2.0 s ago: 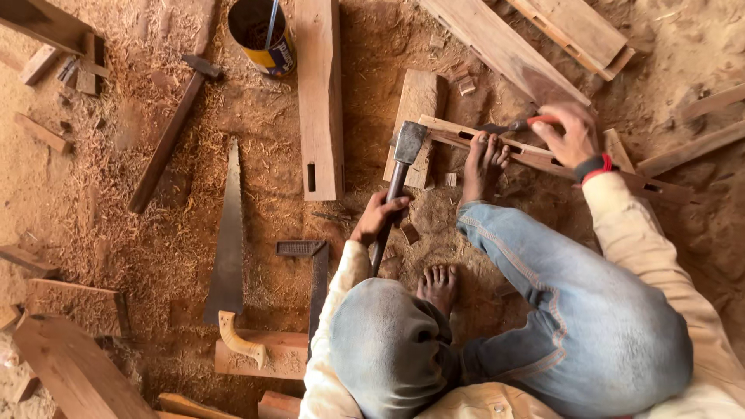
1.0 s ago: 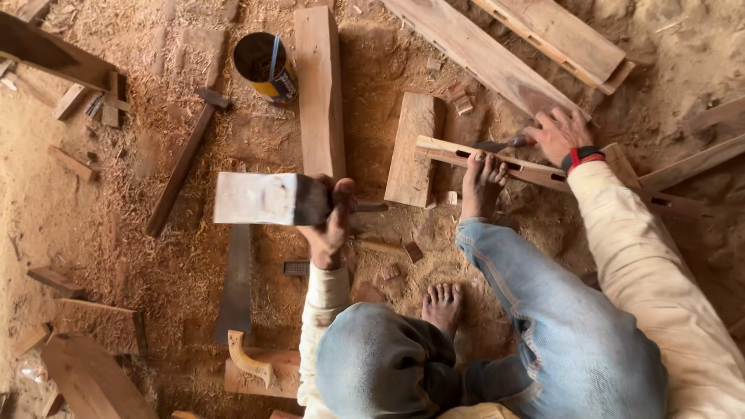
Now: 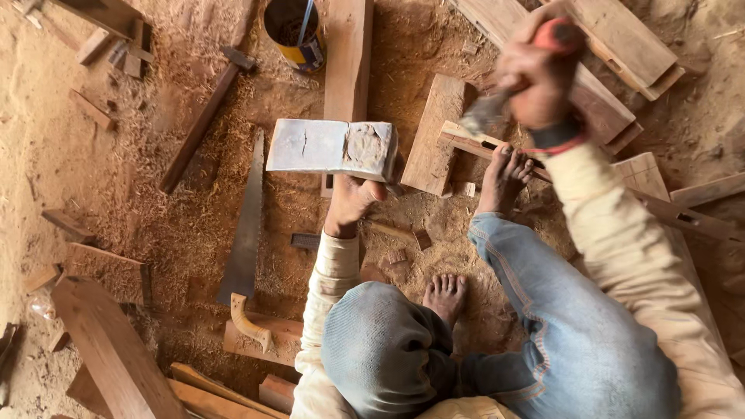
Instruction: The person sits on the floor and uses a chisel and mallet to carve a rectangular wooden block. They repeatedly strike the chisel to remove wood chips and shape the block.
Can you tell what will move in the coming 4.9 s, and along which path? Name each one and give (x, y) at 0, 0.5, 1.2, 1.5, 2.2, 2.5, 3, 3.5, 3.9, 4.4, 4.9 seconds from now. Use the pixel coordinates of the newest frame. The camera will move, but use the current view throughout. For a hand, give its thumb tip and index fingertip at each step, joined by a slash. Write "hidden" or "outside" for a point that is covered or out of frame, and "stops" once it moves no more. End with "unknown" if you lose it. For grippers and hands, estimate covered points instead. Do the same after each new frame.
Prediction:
metal adze-style hammer: (343, 149) (356, 154) (231, 106) (403, 92) (339, 85) (404, 111) (410, 93) (414, 117) (376, 117) (375, 129) (332, 144)
orange-handled chisel: (524, 72) (483, 86) (444, 105) (445, 106) (447, 108) hidden hidden hidden (442, 123) (452, 125) (485, 89)
left hand: (385, 187)/(389, 153) (394, 187)/(400, 174) (350, 149)/(355, 149) (400, 138)/(398, 110) (408, 139)/(403, 121) (402, 130)/(397, 116) (406, 133)/(402, 122) (406, 146)/(398, 141) (401, 141)/(401, 142) (420, 145)/(420, 131) (398, 128)/(391, 135)
right hand: (527, 48)/(530, 51) (464, 58)/(477, 69) (414, 107)/(430, 110) (421, 111)/(422, 110) (422, 118)/(437, 118) (416, 120)/(424, 117) (413, 131)/(414, 117) (422, 138)/(420, 123) (421, 131)/(425, 123) (430, 120)/(437, 123) (467, 58)/(480, 75)

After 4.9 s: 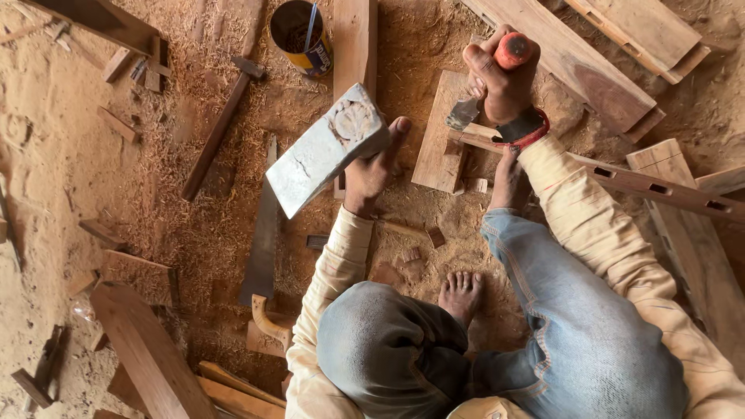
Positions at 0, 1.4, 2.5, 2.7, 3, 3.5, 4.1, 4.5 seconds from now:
metal adze-style hammer: (338, 145) (393, 96) (355, 105) (424, 119) (385, 113) (391, 110) (374, 152) (354, 145)
orange-handled chisel: (491, 79) (462, 109) (461, 113) (460, 113) (459, 114) (457, 118) (480, 83) (492, 86)
left hand: (403, 126)/(396, 133) (422, 136)/(413, 110) (418, 141)/(410, 133) (415, 143)/(408, 143) (416, 136)/(413, 127) (416, 137)/(405, 131) (422, 156)/(420, 142) (409, 154)/(405, 133)
right hand: (470, 49)/(485, 65) (441, 111)/(452, 100) (439, 130)/(447, 124) (436, 127)/(437, 115) (433, 129)/(439, 123) (432, 129)/(436, 109) (450, 87)/(454, 85) (472, 57)/(487, 71)

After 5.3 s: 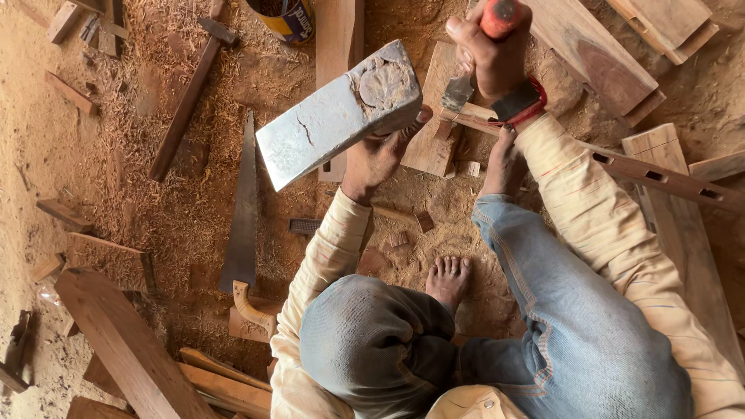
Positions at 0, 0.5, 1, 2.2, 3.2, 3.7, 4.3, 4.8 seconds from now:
metal adze-style hammer: (347, 113) (349, 112) (348, 111) (411, 68) (414, 75) (416, 71) (427, 88) (413, 92)
left hand: (410, 124)/(410, 103) (413, 123)/(414, 105) (415, 126)/(411, 111) (408, 101)/(397, 93) (401, 113)/(401, 104) (405, 116)/(405, 93) (406, 126)/(406, 108) (411, 121)/(411, 112)
right hand: (455, 22)/(470, 38) (463, 18)/(474, 35) (447, 34)/(459, 47) (428, 86)/(440, 71) (428, 92)/(437, 62) (431, 92)/(429, 73) (426, 94)/(422, 79) (428, 95)/(425, 85)

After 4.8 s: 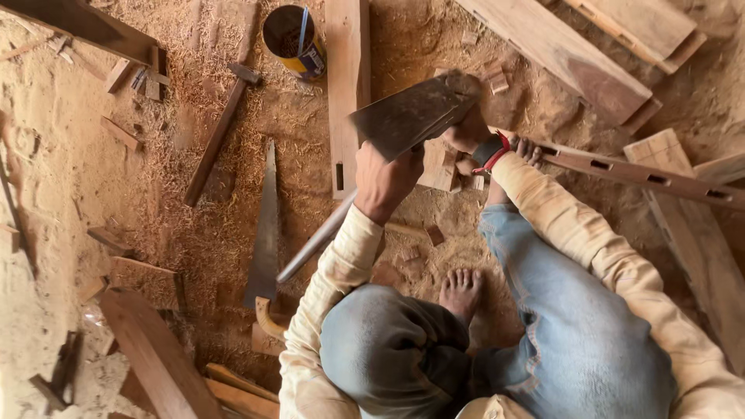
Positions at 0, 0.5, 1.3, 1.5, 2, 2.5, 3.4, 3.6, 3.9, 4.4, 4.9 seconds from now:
metal adze-style hammer: (413, 116) (373, 150) (385, 124) (388, 126) (372, 131) (381, 131) (261, 107) (379, 92) (294, 104) (343, 116) (344, 129)
orange-handled chisel: hidden (491, 72) (539, 111) (491, 100) (471, 77) (476, 85) (433, 101) (438, 101) (433, 110) (438, 117) (473, 93)
left hand: (413, 142)/(412, 134) (422, 147)/(428, 133) (424, 137)/(430, 125) (425, 143)/(429, 130) (419, 137)/(421, 121) (423, 144)/(426, 128) (348, 114)/(341, 99) (388, 106)/(383, 104) (371, 125)/(365, 129) (386, 127)/(387, 121) (407, 141)/(403, 119)
right hand: (431, 119)/(428, 110) (461, 68)/(470, 77) (474, 152)/(492, 139) (465, 108)/(479, 107) (450, 56)/(464, 59) (450, 65)/(467, 74) (406, 110)/(424, 105) (409, 114)/(415, 90) (409, 119)/(427, 117) (412, 136)/(421, 125) (451, 85)/(461, 89)

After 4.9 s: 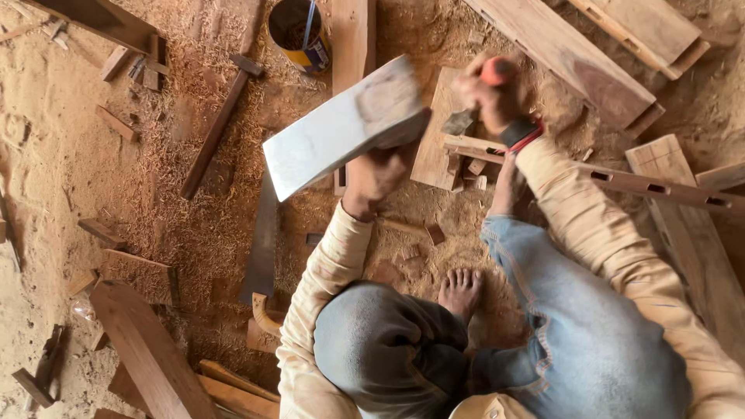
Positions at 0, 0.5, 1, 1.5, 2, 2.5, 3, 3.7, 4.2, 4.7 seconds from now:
metal adze-style hammer: (353, 125) (350, 132) (355, 125) (350, 125) (343, 119) (373, 73) (375, 94) (403, 126) (403, 129) (418, 129)
orange-handled chisel: (481, 93) (486, 93) (482, 92) (477, 95) (468, 100) (461, 113) (458, 116) (455, 131) hidden hidden
left hand: (416, 139)/(413, 117) (413, 138)/(395, 113) (413, 137)/(409, 111) (420, 126)/(416, 115) (416, 129)/(409, 108) (413, 109)/(406, 97) (403, 137)/(402, 121) (418, 133)/(418, 115) (405, 145)/(403, 138) (406, 148)/(404, 142)
right hand: (459, 85)/(469, 89) (466, 67)/(473, 78) (462, 64)/(477, 76) (450, 74)/(469, 86) (437, 96)/(452, 102) (427, 122)/(438, 118) (430, 129)/(440, 101) (428, 139)/(429, 129) (427, 141)/(431, 123) (438, 145)/(439, 125)

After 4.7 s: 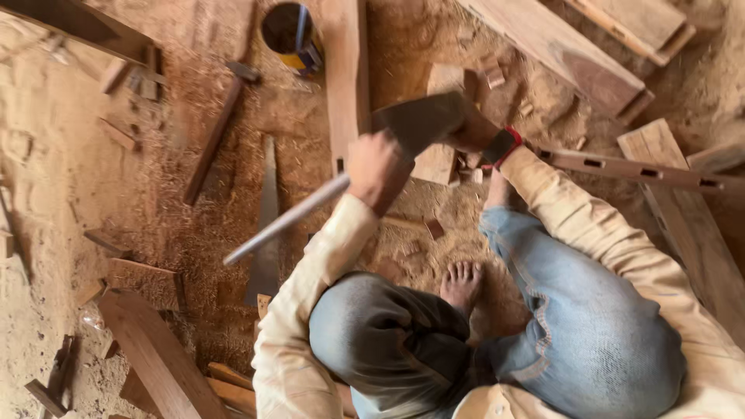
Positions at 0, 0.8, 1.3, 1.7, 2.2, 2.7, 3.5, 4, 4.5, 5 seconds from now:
metal adze-style hammer: (413, 125) (401, 118) (394, 119) (331, 152) (338, 130) (330, 124) (337, 129) (350, 121) stops
orange-handled chisel: hidden (449, 130) (513, 59) (618, 118) (627, 132) (600, 124) (573, 19) (467, 87) (463, 100) (451, 93)
long wooden plank with mortise slots: (600, 165) (600, 165) (600, 165) (597, 159) (599, 142) (606, 142) (584, 151) stops
left hand: (401, 143)/(400, 138) (412, 136)/(414, 133) (414, 140)/(402, 126) (391, 135)/(376, 119) (403, 131)/(378, 117) (391, 119)/(390, 115) (394, 134)/(372, 122) (409, 136)/(406, 129) (415, 136)/(412, 130) (415, 138)/(409, 127)
right hand: (433, 140)/(433, 120) (435, 140)/(430, 130) (502, 29)/(510, 38) (546, 147)/(551, 127) (559, 154)/(566, 111) (566, 158)/(550, 123) (596, 20)/(592, 23) (446, 74)/(464, 71) (441, 78)/(459, 86) (423, 73)/(436, 86)

